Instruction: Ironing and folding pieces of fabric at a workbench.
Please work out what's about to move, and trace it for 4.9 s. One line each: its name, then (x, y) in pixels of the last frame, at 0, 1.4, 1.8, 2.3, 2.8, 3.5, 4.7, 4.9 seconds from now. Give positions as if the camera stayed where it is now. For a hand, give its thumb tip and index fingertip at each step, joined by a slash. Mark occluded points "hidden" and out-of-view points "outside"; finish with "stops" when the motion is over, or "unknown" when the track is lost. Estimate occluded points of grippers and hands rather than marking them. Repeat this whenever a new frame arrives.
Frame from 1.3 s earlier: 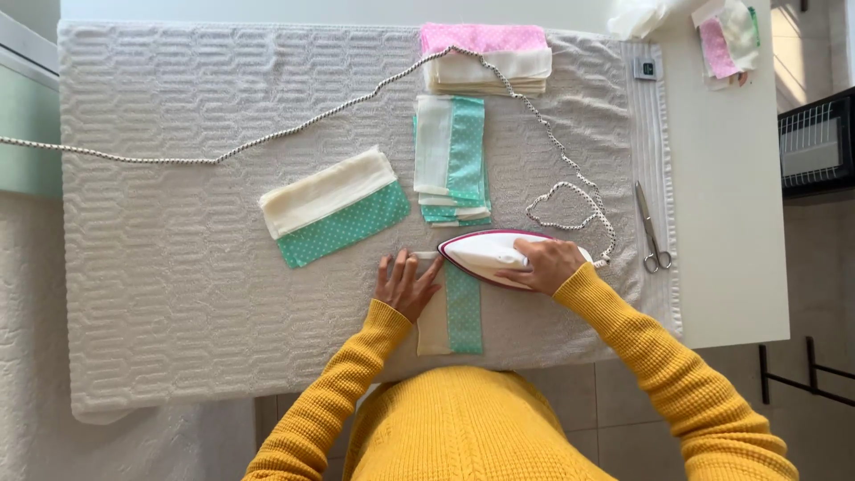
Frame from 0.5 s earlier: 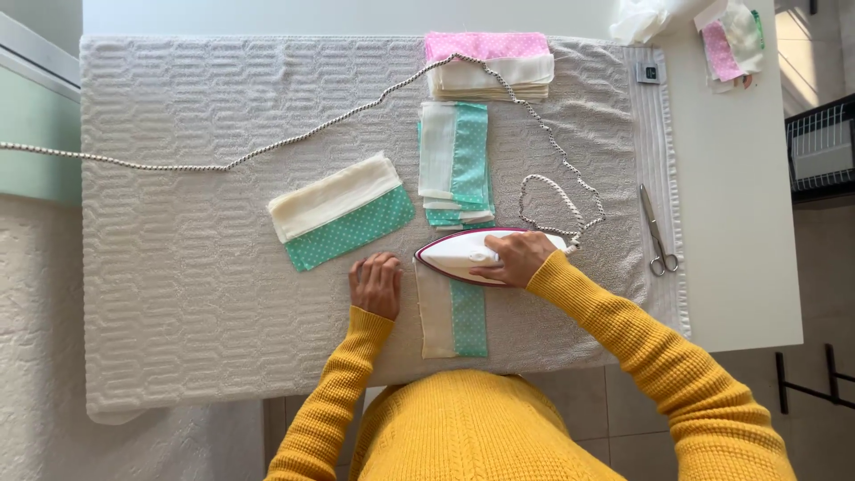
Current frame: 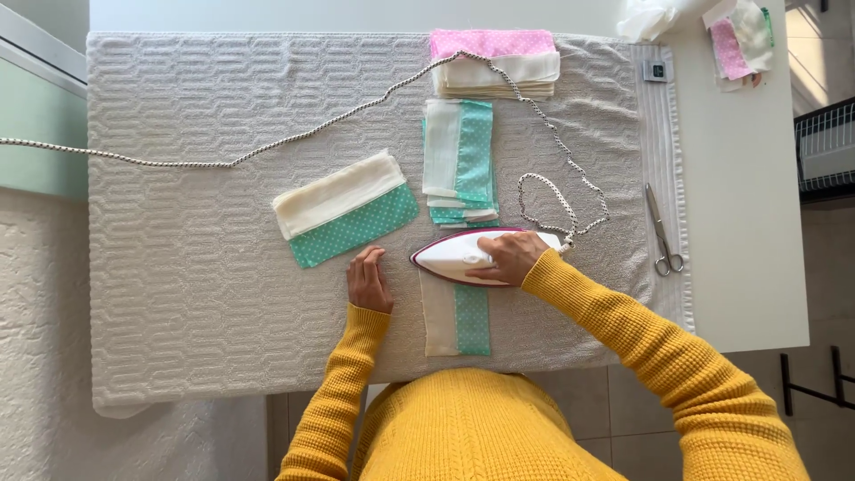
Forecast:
white and magenta iron: (478, 255) (516, 258) (490, 262) (479, 261) (481, 261) (486, 260) (480, 258) (479, 257)
left hand: (377, 264)/(380, 252) (398, 279)/(418, 257) (400, 277)/(411, 263) (394, 278)/(404, 265) (392, 279)/(403, 264) stops
right hand: (466, 274)/(493, 255) (508, 271)/(531, 254) (478, 275)/(504, 262) (468, 273)/(496, 257) (468, 276)/(494, 259) (470, 277)/(497, 262) (466, 270)/(491, 253) (465, 268)/(494, 254)

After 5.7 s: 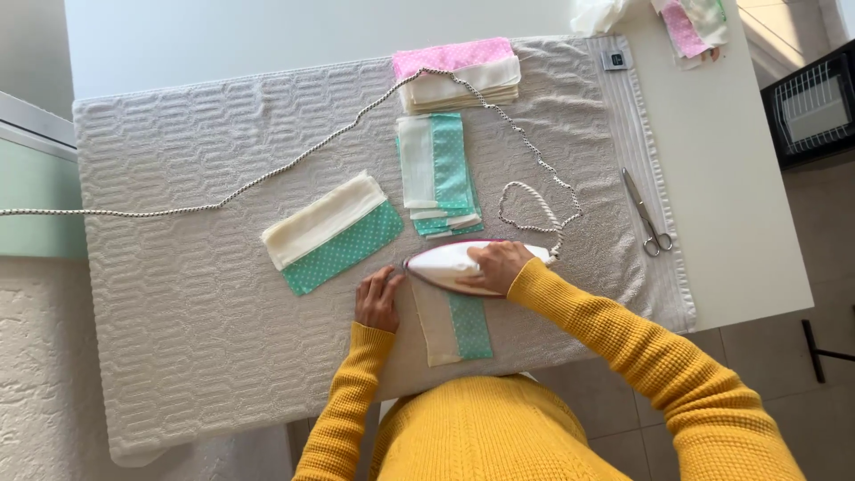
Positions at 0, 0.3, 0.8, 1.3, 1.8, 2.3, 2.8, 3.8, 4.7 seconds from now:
white and magenta iron: (472, 266) (463, 267) (467, 265) (515, 266) (578, 262) stops
teal and cream fabric piece: (452, 317) (452, 317) (452, 317) (452, 317) (449, 311) (441, 177) (437, 162) stops
teal and cream fabric piece: (333, 232) (333, 232) (333, 232) (333, 232) (333, 232) (333, 232) (326, 224) (344, 224) (309, 314)
left hand: (385, 291)/(399, 274) (382, 292)/(391, 279) (382, 292)/(390, 280) (413, 271)/(414, 258) (439, 265)/(433, 261) (435, 131)/(436, 117) (390, 217)/(382, 210) (366, 210)/(363, 209) (237, 317)/(236, 319)
right hand: (456, 276)/(481, 262) (447, 282)/(471, 261) (455, 282)/(481, 262) (504, 275)/(529, 257) (525, 274)/(547, 251) (449, 231)/(453, 207) (473, 290)/(479, 269) (464, 297)/(465, 278) (362, 304)/(340, 284)

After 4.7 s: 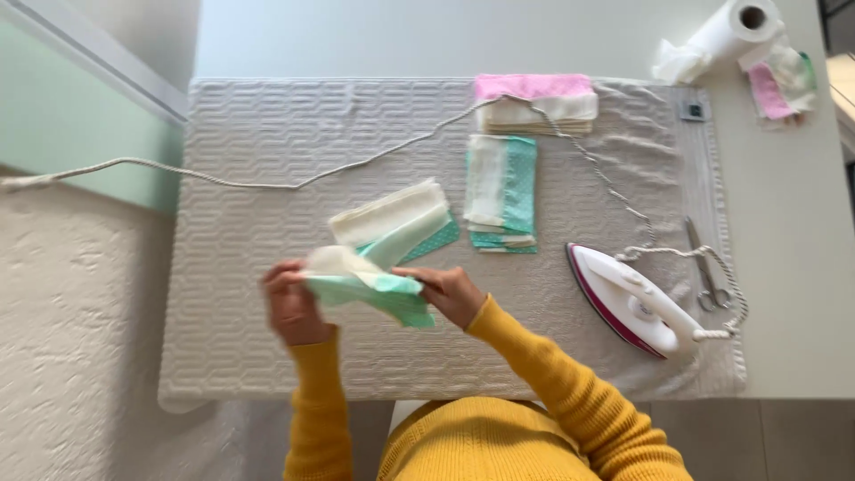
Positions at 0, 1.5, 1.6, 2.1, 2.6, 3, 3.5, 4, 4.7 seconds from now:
teal and cream fabric piece: (367, 286) (488, 329) (497, 333) (510, 337) stops
left hand: (305, 277)/(304, 279) (477, 357)/(466, 337) (479, 360)/(466, 337) (486, 292)/(475, 282) (493, 285)/(490, 272) (491, 284)/(489, 273) (487, 286)/(487, 281) (493, 313)/(500, 289) (501, 315)/(497, 284)
right hand: (412, 289)/(396, 266) (505, 361)/(512, 340) (515, 371)/(522, 346) (523, 289)/(531, 283) (525, 280)/(528, 274) (528, 282)/(530, 277) (497, 286)/(501, 280) (502, 287)/(505, 282) (514, 288)/(511, 282)

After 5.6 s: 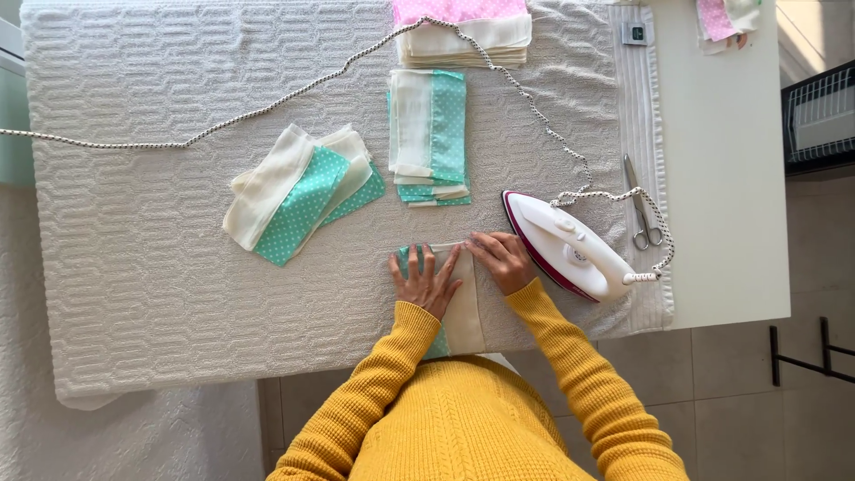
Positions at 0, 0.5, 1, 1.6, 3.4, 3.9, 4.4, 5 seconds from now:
white and magenta iron: (564, 244) (557, 245) (511, 261) (488, 257) (450, 249) (520, 248) (464, 245) (443, 247)
left hand: (460, 281)/(457, 245) (462, 279)/(458, 244) (458, 278)/(453, 244) (442, 283)/(425, 251) (371, 283)/(365, 264) (372, 282)/(365, 264) (375, 282)/(366, 265) (365, 286)/(365, 263)
right hand: (478, 252)/(469, 242) (560, 248)/(585, 234) (511, 267)/(534, 256) (492, 271)/(511, 251) (452, 260)/(470, 239) (527, 255)/(544, 230) (466, 258)/(484, 236) (441, 258)/(463, 238)

